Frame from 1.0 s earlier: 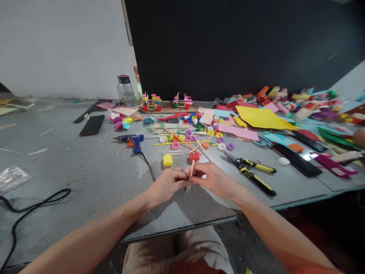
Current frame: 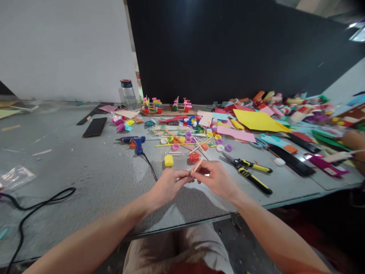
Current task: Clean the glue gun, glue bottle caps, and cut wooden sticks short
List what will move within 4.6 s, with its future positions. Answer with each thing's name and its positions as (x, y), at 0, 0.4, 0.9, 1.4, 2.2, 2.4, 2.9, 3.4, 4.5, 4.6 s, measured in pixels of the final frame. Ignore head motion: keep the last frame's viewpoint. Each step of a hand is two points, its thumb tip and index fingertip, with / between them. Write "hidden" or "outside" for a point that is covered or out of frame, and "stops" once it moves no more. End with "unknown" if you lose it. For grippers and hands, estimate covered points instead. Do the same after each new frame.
yellow and black pliers: (245, 169) (245, 169) (245, 169) (240, 170) (211, 169) stops
bunch of short wooden sticks: (190, 175) (189, 175) (189, 175) (192, 180) (193, 186) (193, 186) (193, 186) (192, 185) (192, 180) (192, 181)
medium wooden stick: (196, 168) (191, 164) (190, 163) (195, 165) (198, 170) (198, 171) (197, 171) (197, 169) (198, 166) (198, 166)
left hand: (193, 179)/(196, 186) (196, 174)/(195, 182) (195, 171)/(195, 177) (200, 177)/(200, 182) (201, 182)/(203, 188) (201, 183)/(204, 189) (201, 183)/(202, 189) (200, 180)/(203, 188) (201, 178)/(193, 181) (201, 177)/(194, 181)
right hand: (190, 173)/(192, 179) (226, 165)/(227, 158) (248, 176)/(246, 169) (249, 185)/(236, 169) (226, 187)/(215, 178) (227, 188)/(216, 178) (227, 188)/(217, 181) (223, 186)/(214, 178) stops

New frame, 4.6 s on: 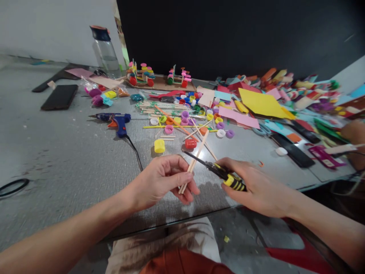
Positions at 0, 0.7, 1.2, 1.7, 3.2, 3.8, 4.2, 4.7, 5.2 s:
yellow and black pliers: (221, 173) (220, 174) (219, 173) (224, 174) (221, 162) (237, 149) (242, 152) stops
bunch of short wooden sticks: (186, 179) (185, 182) (186, 180) (187, 177) (178, 158) (171, 162) (177, 160) (181, 160) (175, 156)
medium wooden stick: (196, 159) (196, 161) (197, 158) (199, 160) (188, 147) (193, 153) (183, 156) (193, 144) (187, 152)
left hand: (199, 175)/(189, 179) (200, 176)/(193, 187) (198, 175)/(189, 177) (195, 174)/(193, 179) (185, 159)/(183, 165) (179, 162)/(183, 165) (178, 160)/(179, 164) (179, 162)/(178, 170) (184, 152)/(184, 157)
right hand: (223, 183)/(215, 171) (226, 185)/(217, 174) (223, 185)/(217, 174) (222, 187)/(217, 177) (217, 171)/(216, 159) (227, 150)/(223, 143) (195, 151)/(189, 151) (196, 146)/(193, 152) (186, 148)/(186, 154)

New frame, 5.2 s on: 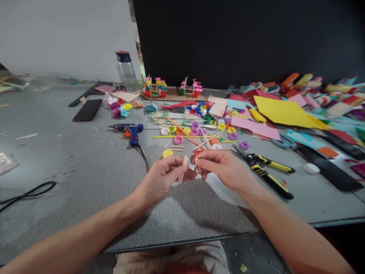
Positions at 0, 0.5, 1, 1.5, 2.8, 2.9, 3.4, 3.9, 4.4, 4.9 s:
bunch of short wooden sticks: (183, 169) (184, 173) (185, 175) (174, 158) (157, 142) (157, 144) (157, 143) (159, 143) (173, 156) (180, 162)
medium wooden stick: (196, 164) (192, 172) (191, 174) (187, 177) (181, 168) (181, 168) (185, 169) stops
pair of short wooden sticks: (176, 148) (176, 148) (176, 148) (176, 148) (176, 148) (176, 148) (175, 149) (180, 164) (182, 167) (188, 161)
left hand: (193, 166)/(193, 171) (192, 170)/(192, 176) (192, 171)/(190, 176) (180, 153)/(179, 157) (162, 137)/(162, 140) (162, 137)/(162, 140) (162, 137)/(160, 140) (164, 138)/(163, 141) (178, 152)/(179, 156) (185, 161)/(183, 173)
right hand: (195, 161)/(195, 167) (191, 163)/(194, 170) (190, 163)/(194, 167) (193, 175)/(192, 175) (188, 166)/(192, 169) (190, 164)/(193, 166) (182, 149)/(182, 149) (185, 158)/(190, 164) (185, 172)/(188, 173) (178, 178)/(185, 191)

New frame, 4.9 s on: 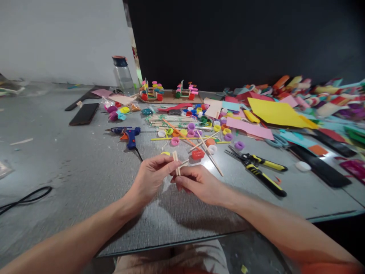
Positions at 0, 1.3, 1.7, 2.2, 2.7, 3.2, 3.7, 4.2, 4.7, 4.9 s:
bunch of short wooden sticks: (177, 163) (177, 166) (178, 165) (174, 160) (178, 170) (185, 186) (186, 184) (187, 186) (186, 185) (186, 182)
long wooden stick: (212, 160) (212, 160) (212, 160) (214, 160) (200, 157) (190, 175) (198, 158) (198, 157) (206, 173) (208, 165)
left hand: (181, 162)/(179, 173) (183, 164)/(183, 173) (185, 167)/(184, 176) (180, 159)/(180, 168) (186, 169)/(183, 179) (193, 186)/(182, 195) (190, 184)/(188, 194) (191, 189)/(189, 197) (188, 187)/(189, 195) (190, 185)/(189, 194)
right hand: (175, 179)/(183, 192) (180, 181)/(186, 190) (180, 173)/(185, 187) (215, 156)/(220, 162) (216, 148)/(208, 151) (204, 152)/(195, 155) (186, 179)/(187, 184) (188, 182)/(191, 189) (188, 186)/(191, 193) (188, 182)/(191, 189)

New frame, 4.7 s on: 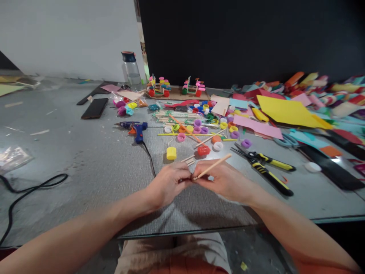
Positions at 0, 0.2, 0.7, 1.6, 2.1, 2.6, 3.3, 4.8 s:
yellow and black pliers: (262, 164) (262, 164) (262, 164) (262, 164) (264, 165) (265, 166) (259, 177) (229, 176)
bunch of short wooden sticks: (191, 179) (192, 176) (192, 176) (193, 171) (188, 166) (189, 167) (194, 173) (193, 176)
long wooden stick: (212, 167) (215, 159) (214, 149) (219, 146) (195, 138) (196, 138) (212, 136) (208, 145)
left hand: (193, 181)/(193, 188) (195, 179)/(194, 187) (195, 179)/(197, 187) (196, 177)/(200, 185) (197, 169)/(196, 173) (198, 168)/(198, 173) (202, 180)/(205, 182) (202, 181)/(202, 190)
right hand: (194, 179)/(196, 186) (193, 175)/(196, 182) (193, 173)/(195, 178) (194, 168)/(197, 175) (214, 157)/(212, 157) (265, 172)/(267, 159) (264, 193)/(249, 166) (236, 193)/(221, 172)

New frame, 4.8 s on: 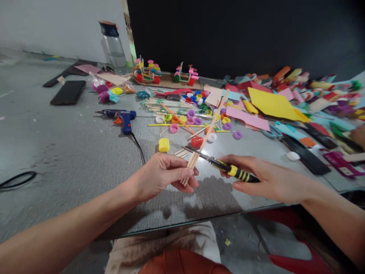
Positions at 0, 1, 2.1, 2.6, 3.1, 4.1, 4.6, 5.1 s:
yellow and black pliers: (224, 167) (225, 168) (222, 166) (224, 166) (222, 167) (227, 165) (239, 160) (257, 151)
bunch of short wooden sticks: (189, 169) (190, 165) (188, 163) (188, 162) (188, 161) (190, 161) (186, 153) (179, 146)
long wooden stick: (208, 135) (209, 134) (208, 137) (208, 135) (209, 136) (209, 125) hidden hidden
left hand: (198, 173)/(198, 183) (199, 170)/(196, 173) (193, 167)/(190, 174) (191, 165)/(191, 177) (192, 165)/(192, 178) (197, 164)/(196, 173) (191, 158)/(191, 164) (183, 150)/(185, 157)
right hand: (231, 184)/(215, 163) (229, 180)/(219, 171) (226, 181)/(218, 170) (223, 181)/(219, 173) (226, 182)/(219, 173) (227, 177)/(224, 172) (235, 171)/(235, 158) (250, 151)/(249, 145)

